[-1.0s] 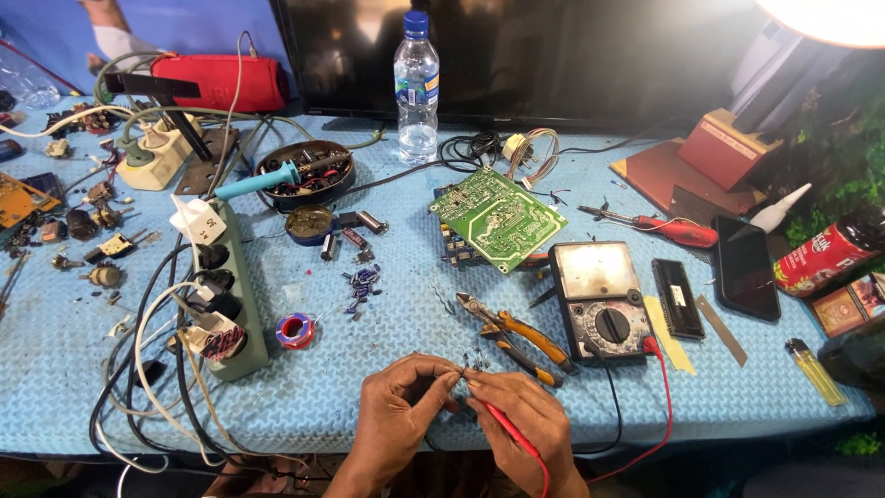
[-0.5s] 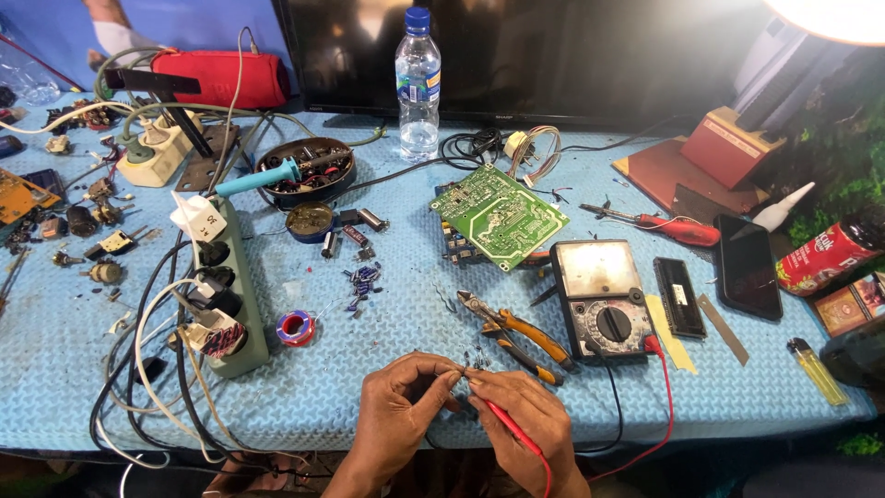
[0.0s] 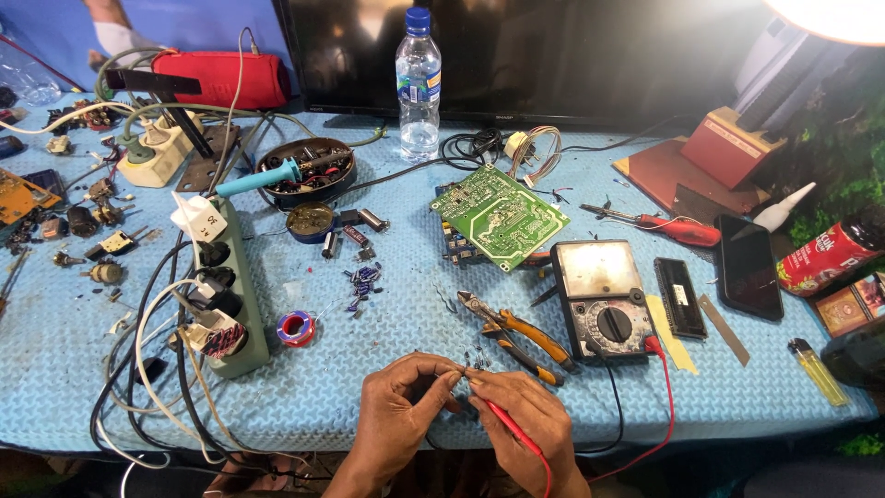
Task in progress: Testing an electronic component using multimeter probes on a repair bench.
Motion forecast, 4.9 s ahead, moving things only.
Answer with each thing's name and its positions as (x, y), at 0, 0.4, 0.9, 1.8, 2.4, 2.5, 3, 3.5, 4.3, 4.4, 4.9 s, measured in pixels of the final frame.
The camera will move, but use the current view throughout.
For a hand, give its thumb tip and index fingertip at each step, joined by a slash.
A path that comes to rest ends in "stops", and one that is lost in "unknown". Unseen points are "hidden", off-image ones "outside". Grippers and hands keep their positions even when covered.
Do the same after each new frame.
red multimeter probe: (510, 425) (510, 425) (509, 424) (509, 423) (508, 422) (508, 422) (509, 421) (509, 421) (513, 419) (524, 417) (526, 433)
right hand: (471, 398)/(470, 388) (472, 398)/(470, 388) (471, 399)/(470, 389) (471, 398)/(470, 386) (470, 399)/(469, 386) (470, 399)/(470, 386) (471, 397)/(469, 387) (471, 396)/(470, 386) (477, 393)/(474, 382) (490, 392)/(484, 382) (474, 398)/(476, 385)

